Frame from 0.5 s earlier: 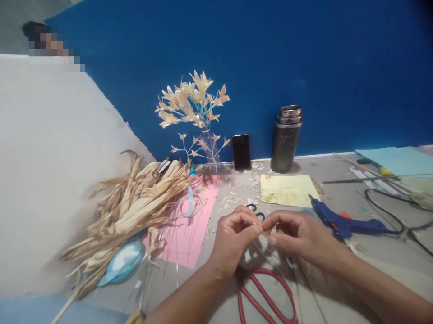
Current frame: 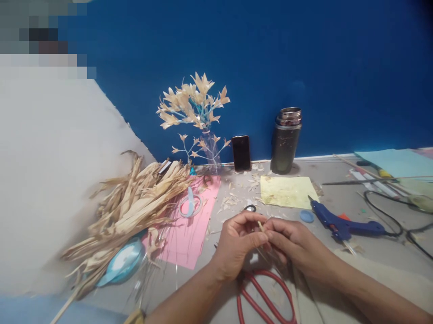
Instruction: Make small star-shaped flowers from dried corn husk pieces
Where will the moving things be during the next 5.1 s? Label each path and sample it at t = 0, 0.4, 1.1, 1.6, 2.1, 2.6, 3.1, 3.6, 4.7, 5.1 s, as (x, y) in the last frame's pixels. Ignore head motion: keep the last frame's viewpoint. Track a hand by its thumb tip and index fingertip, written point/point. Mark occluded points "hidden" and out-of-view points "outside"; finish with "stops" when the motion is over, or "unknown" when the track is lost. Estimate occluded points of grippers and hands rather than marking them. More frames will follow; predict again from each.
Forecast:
small folded corn husk piece: (260, 226) (261, 227) (262, 229) (245, 209) (230, 201) (228, 207) (229, 201) (229, 203) (234, 196) (235, 196)
left hand: (269, 235)/(264, 226) (266, 232)/(264, 232) (265, 235)/(263, 239) (249, 213)/(243, 218) (236, 204)/(232, 209) (231, 202)/(227, 209) (232, 203)/(227, 207) (233, 202)/(230, 206) (243, 196)/(240, 204) (236, 194)/(237, 202)
right hand: (261, 228)/(271, 250) (259, 232)/(264, 243) (265, 229)/(265, 236) (276, 213)/(277, 223) (280, 234)/(283, 242) (279, 238)/(282, 249) (281, 212)/(283, 222) (282, 208)/(289, 221) (263, 235)/(272, 244) (261, 238)/(269, 249)

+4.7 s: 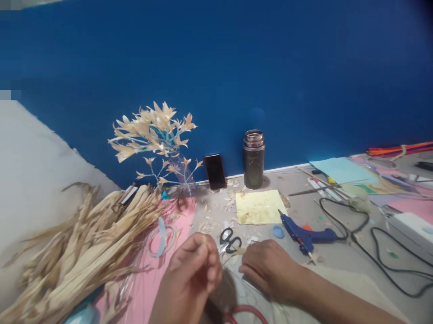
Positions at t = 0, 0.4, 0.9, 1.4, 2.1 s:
small folded corn husk piece: (204, 240) (210, 226) (213, 229) (224, 226) (216, 219)
left hand: (213, 240)/(211, 247) (211, 225)/(213, 232) (210, 227)/(217, 236) (222, 226)/(225, 236) (221, 220)/(222, 223)
right hand: (241, 267)/(251, 274) (239, 270)/(248, 280) (232, 312)/(248, 304) (230, 311)/(248, 313) unknown

